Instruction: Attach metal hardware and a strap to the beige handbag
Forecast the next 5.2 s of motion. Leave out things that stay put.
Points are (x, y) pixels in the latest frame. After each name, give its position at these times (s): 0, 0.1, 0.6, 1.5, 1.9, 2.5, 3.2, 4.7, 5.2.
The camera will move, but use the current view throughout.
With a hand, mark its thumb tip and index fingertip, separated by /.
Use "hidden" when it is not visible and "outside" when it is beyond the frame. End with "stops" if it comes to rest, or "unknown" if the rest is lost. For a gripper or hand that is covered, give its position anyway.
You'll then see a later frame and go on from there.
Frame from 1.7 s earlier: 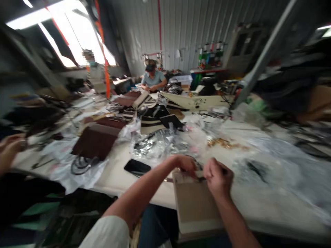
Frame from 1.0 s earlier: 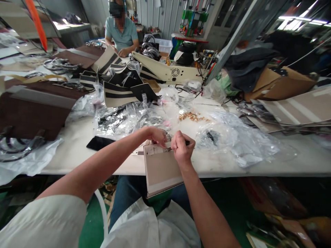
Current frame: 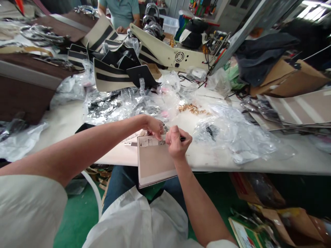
flat dark metal tool: (172, 141) (173, 141) (178, 139) (165, 134) (173, 137) (174, 138) (169, 135) (171, 140) (178, 139)
right hand: (175, 127)/(174, 143) (175, 128)/(173, 144) (186, 120)/(183, 139) (161, 102)/(168, 117) (181, 115)/(180, 136) (183, 118)/(182, 139) (173, 114)/(176, 134) (177, 122)/(177, 141) (185, 120)/(181, 139)

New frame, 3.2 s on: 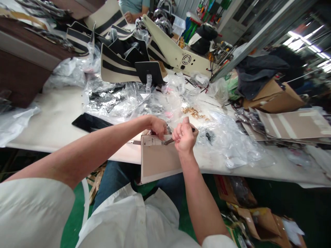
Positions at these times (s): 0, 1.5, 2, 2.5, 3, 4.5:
flat dark metal tool: (178, 137) (180, 142) (189, 142) (170, 135) (177, 140) (169, 135)
right hand: (187, 117)/(184, 137) (190, 126)/(185, 143) (199, 124)/(189, 142) (169, 101)/(173, 120) (192, 119)/(185, 139) (174, 113)/(175, 134)

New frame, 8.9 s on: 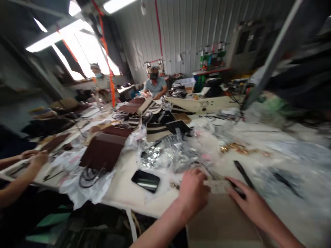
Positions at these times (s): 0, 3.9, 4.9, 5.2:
beige handbag: (220, 220) (208, 209) (211, 222) (211, 221)
left hand: (209, 191)/(209, 184) (182, 198)/(186, 185) (185, 190)/(185, 180) (187, 180)/(187, 175)

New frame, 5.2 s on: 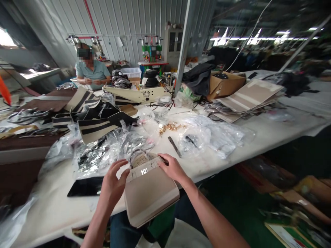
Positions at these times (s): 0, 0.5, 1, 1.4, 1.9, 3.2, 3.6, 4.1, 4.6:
left hand: (129, 169)/(130, 164) (145, 167)/(148, 162) (144, 169)/(149, 162) (145, 171)/(149, 164) stops
right hand: (159, 162)/(157, 155) (159, 162)/(157, 154) (159, 162)/(157, 155) (158, 163)/(157, 156) (159, 161)/(158, 153) (142, 146)/(139, 147) (142, 147)/(140, 148) (139, 141)/(139, 142) (141, 137)/(141, 138)

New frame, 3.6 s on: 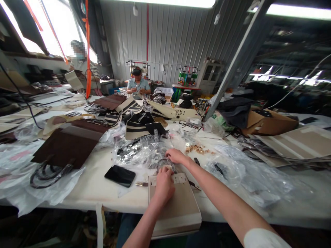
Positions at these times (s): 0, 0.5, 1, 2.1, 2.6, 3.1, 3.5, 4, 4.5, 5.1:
small metal hardware piece: hidden hidden hidden hidden (178, 160) (180, 175) (170, 180) hidden hidden hidden
left hand: (169, 181)/(174, 177) (169, 181)/(174, 177) (169, 181)/(174, 177) (169, 181)/(174, 177) (170, 180)/(174, 177) (168, 176)/(173, 174) (152, 176)/(152, 172) (154, 181)/(155, 176) stops
right hand: (168, 158)/(166, 158) (168, 151)/(167, 152) (171, 148)/(170, 149) (170, 155)/(165, 152) (178, 157)/(178, 157) (182, 179)/(182, 176) (175, 182)/(169, 180) (155, 185)/(152, 184) stops

